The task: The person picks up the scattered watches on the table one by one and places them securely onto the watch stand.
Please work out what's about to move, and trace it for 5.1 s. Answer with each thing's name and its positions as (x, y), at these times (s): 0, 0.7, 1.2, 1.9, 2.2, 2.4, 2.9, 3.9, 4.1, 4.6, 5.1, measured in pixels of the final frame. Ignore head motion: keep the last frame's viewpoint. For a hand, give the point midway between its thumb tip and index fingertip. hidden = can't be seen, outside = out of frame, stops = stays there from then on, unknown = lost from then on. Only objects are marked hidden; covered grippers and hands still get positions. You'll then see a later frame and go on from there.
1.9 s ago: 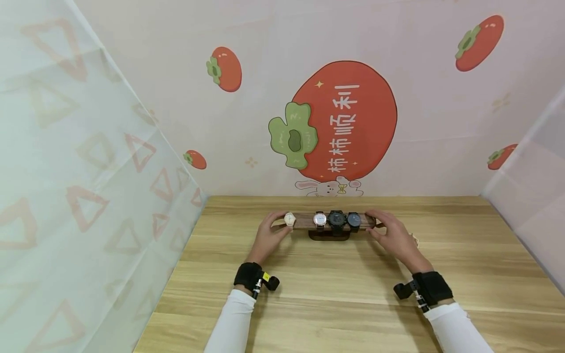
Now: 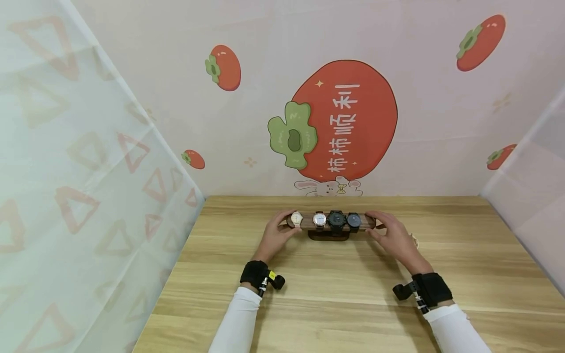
right hand: (364, 223) (365, 223) (364, 222) (364, 223) (364, 223) (364, 223) (364, 222) (373, 223) (382, 226) (401, 240) (404, 250)

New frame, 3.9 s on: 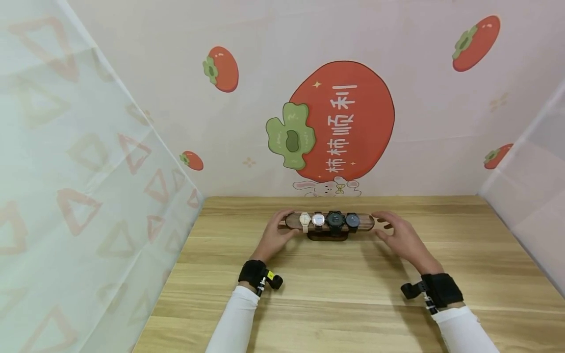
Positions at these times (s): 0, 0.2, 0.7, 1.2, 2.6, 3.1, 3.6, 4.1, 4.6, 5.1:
cream wristwatch with white dial: (411, 240) (411, 240) (411, 240) (404, 243) (393, 243) (380, 245) (364, 247) (354, 248) (345, 249) (339, 248)
left hand: (293, 221) (293, 221) (292, 221) (291, 221) (290, 222) (291, 222) (290, 222) (290, 223) (320, 241) (335, 248)
right hand: (371, 223) (380, 226) (399, 240) (402, 249) (391, 252) (377, 251) (364, 249) (353, 245) (343, 246) (337, 243)

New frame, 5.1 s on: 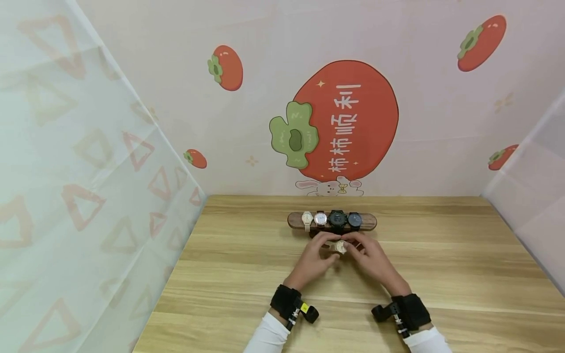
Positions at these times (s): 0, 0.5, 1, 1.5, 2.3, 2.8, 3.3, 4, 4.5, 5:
cream wristwatch with white dial: (341, 247) (340, 247) (340, 246) (336, 243) (337, 243) (337, 244) (335, 244) (336, 245) (333, 245) (329, 244)
right hand: (339, 243) (339, 248) (339, 247) (340, 247) (338, 244) (337, 243) (335, 246) (335, 247) (340, 246) (363, 227)

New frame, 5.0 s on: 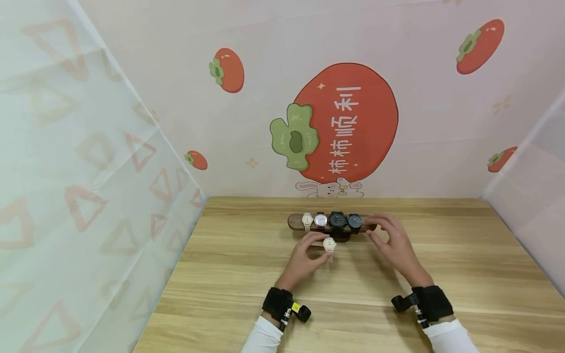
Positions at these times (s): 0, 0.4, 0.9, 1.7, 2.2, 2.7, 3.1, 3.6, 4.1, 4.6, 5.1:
cream wristwatch with white dial: (329, 245) (327, 245) (322, 244) (304, 237) (292, 232) (286, 228) (284, 222) (287, 218) (290, 219) stops
left hand: (327, 246) (325, 247) (320, 246) (302, 238) (290, 233) (284, 229) (282, 222) (285, 219) (288, 219) stops

